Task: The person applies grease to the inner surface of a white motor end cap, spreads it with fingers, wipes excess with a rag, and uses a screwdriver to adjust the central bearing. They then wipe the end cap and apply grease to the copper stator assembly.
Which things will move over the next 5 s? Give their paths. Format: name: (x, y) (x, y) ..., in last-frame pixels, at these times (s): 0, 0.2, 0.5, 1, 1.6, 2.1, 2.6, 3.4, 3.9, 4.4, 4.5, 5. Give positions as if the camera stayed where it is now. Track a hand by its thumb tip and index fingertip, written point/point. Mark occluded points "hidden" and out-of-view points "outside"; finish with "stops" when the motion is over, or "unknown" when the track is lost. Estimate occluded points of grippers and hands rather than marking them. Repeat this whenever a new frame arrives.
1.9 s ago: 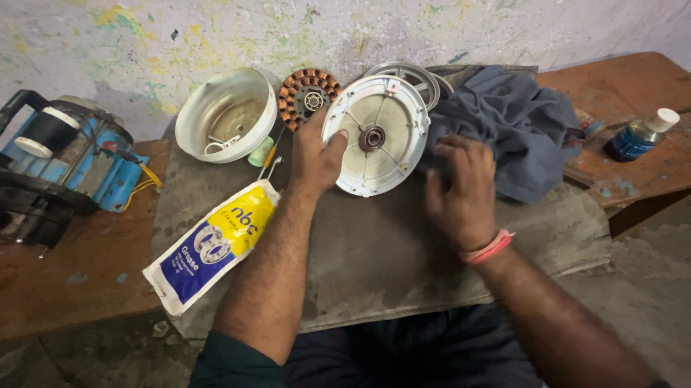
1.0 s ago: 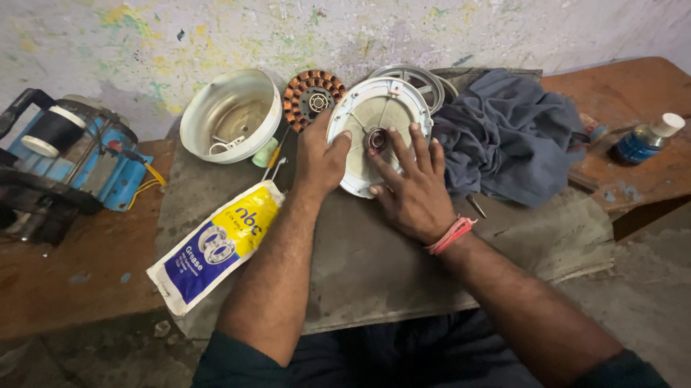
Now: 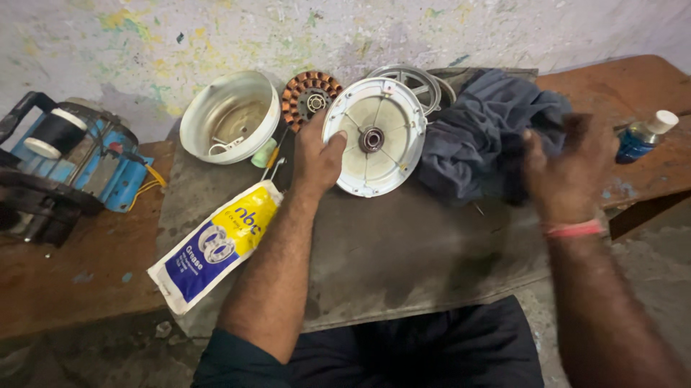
right hand: (526, 136)/(564, 123) (529, 177)/(546, 169) (583, 130)/(592, 127) (382, 144)/(378, 133) (373, 164)/(367, 157) (385, 131)/(379, 128) (392, 144)/(390, 142) (463, 124)/(467, 111) (380, 171)/(371, 140) (373, 158)/(364, 143) (371, 159)/(362, 144) (379, 147)/(369, 145)

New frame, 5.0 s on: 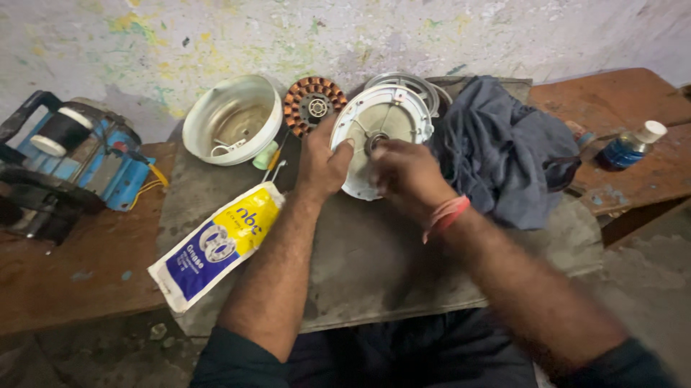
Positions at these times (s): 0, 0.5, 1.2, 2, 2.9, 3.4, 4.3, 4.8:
white motor end cap: (379, 139) (388, 154) (376, 185) (383, 184) (378, 187) (377, 187) (361, 184) (355, 185)
blue-grey cloth rag: (503, 151) (503, 151) (503, 151) (501, 150) (485, 151) (487, 156) (475, 150) (474, 152)
left hand: (349, 140)/(354, 116) (357, 146)/(357, 119) (316, 136)/(330, 149) (333, 151)/(336, 146) (337, 154)/(338, 149) (336, 156)/(337, 152) (339, 154)/(340, 151) (333, 147)/(338, 159)
right hand: (381, 150)/(371, 148) (426, 147)/(443, 96) (376, 231)/(384, 208) (561, 126)/(570, 117) (485, 143)/(472, 127) (493, 196)/(479, 193) (372, 215)/(371, 199) (371, 259)/(370, 202)

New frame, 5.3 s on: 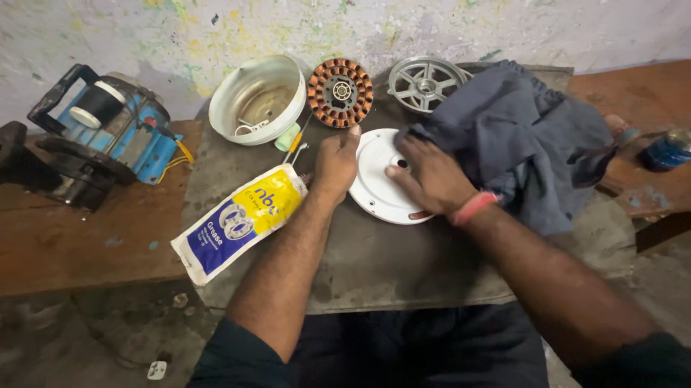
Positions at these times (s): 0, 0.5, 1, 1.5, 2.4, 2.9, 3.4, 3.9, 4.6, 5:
white motor end cap: (393, 175) (369, 187) (369, 187) (369, 187) (369, 187) (369, 187) (369, 187) (369, 187) (401, 187) (404, 186)
blue-grey cloth rag: (518, 142) (510, 149) (519, 146) (511, 147) (518, 146) (518, 145) (511, 152) (506, 154) (524, 147) (522, 148)
left hand: (356, 129)/(365, 147) (380, 125)/(367, 115) (396, 144)/(445, 143) (423, 129)/(423, 102) (445, 118)/(442, 125) (414, 120)/(461, 123) (396, 120)/(442, 118) (375, 115)/(445, 114) (418, 212)/(412, 145) (419, 237)/(426, 148)
right hand: (386, 171)/(398, 138) (503, 137)/(497, 134) (435, 122)/(440, 132) (454, 147)/(444, 120) (422, 189)/(423, 141) (439, 158)/(438, 131) (537, 84)/(510, 101) (421, 200)/(408, 185) (487, 144)/(486, 134) (480, 147)/(478, 137)

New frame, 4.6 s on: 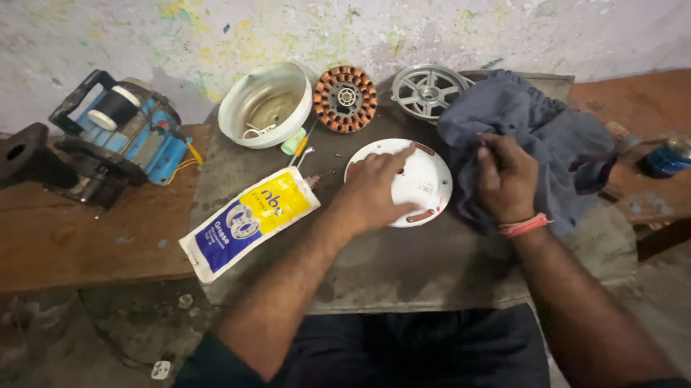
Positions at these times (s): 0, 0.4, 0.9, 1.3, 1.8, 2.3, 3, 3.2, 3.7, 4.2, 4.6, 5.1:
white motor end cap: (402, 183) (402, 182) (406, 138) (390, 146) (387, 132) (387, 144) stops
blue-grey cloth rag: (524, 149) (522, 149) (523, 151) (524, 151) (510, 146) (507, 146) (513, 146) (511, 147) (515, 147) (511, 150) (516, 151) (506, 150)
left hand: (419, 211)/(414, 146) (420, 236)/(427, 149) (406, 159)/(380, 110) (341, 136)/(376, 119) (343, 141)/(379, 130) (342, 142)/(383, 123) (346, 139)/(384, 123) (344, 139)/(384, 123) (346, 141)/(384, 126) (346, 143)/(385, 126) stops
right hand: (488, 145)/(487, 136) (480, 149)/(479, 139) (492, 148)/(489, 138) (473, 142)/(476, 128) (374, 165)/(375, 149) (423, 185)/(410, 174) (410, 184)/(405, 169) (418, 189)/(407, 182) (404, 178)/(419, 168) (396, 180)/(396, 178) (427, 155)/(419, 141) (388, 194)/(387, 184)

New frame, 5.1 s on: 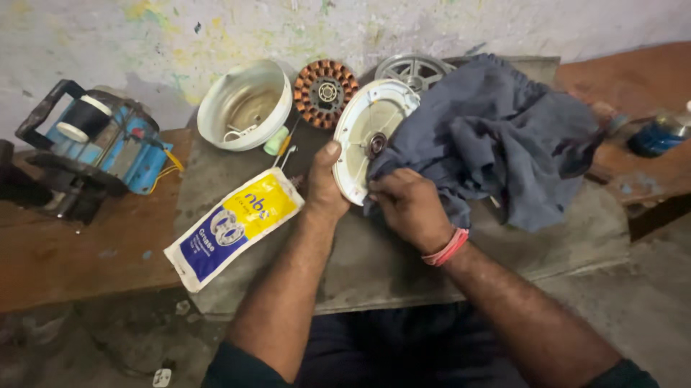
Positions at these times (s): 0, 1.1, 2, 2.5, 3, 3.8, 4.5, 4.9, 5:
white motor end cap: (376, 141) (370, 121) (367, 136) (371, 144) (373, 144) (384, 160) (385, 163) stops
blue-grey cloth rag: (494, 140) (489, 140) (487, 139) (495, 141) (533, 107) (536, 99) stops
green-handled screwdriver: hidden hidden hidden hidden (463, 163) (481, 144) (466, 150) (460, 157) (464, 157)
left hand: (331, 146)/(370, 124) (329, 140)/(364, 132) (329, 142)/(365, 118) (330, 142)/(361, 119) (333, 141)/(356, 120) (348, 149)/(352, 132) (349, 154)/(339, 133) stops
right hand: (378, 190)/(377, 181) (358, 180)/(355, 156) (385, 151)/(369, 126) (487, 99)/(479, 90) (529, 22)/outside (495, 158)/(500, 142) (433, 157)/(441, 150) (434, 158)/(448, 159) (434, 158)/(448, 158)

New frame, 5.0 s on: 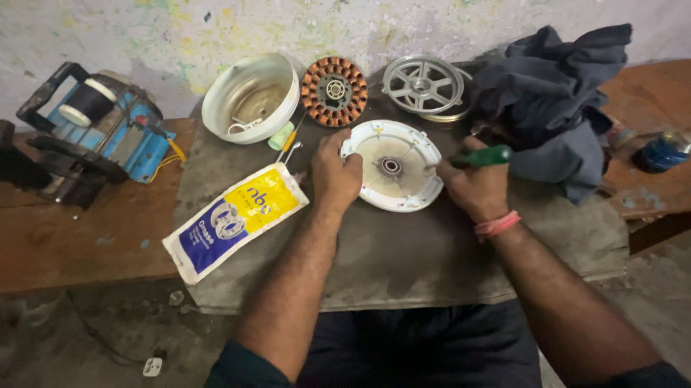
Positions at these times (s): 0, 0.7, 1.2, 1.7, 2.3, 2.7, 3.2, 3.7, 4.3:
green-handled screwdriver: (468, 160) (453, 147) (469, 137) (461, 145) (457, 144) (469, 161) (421, 166) (410, 164) (413, 151)
right hand: (436, 159)/(451, 160) (436, 149)/(448, 149) (436, 149)/(447, 148) (439, 145)/(449, 146) (438, 144)/(444, 143) (429, 156)/(431, 153) (393, 177)/(393, 166) (384, 172)/(379, 162) (384, 174)/(378, 165)

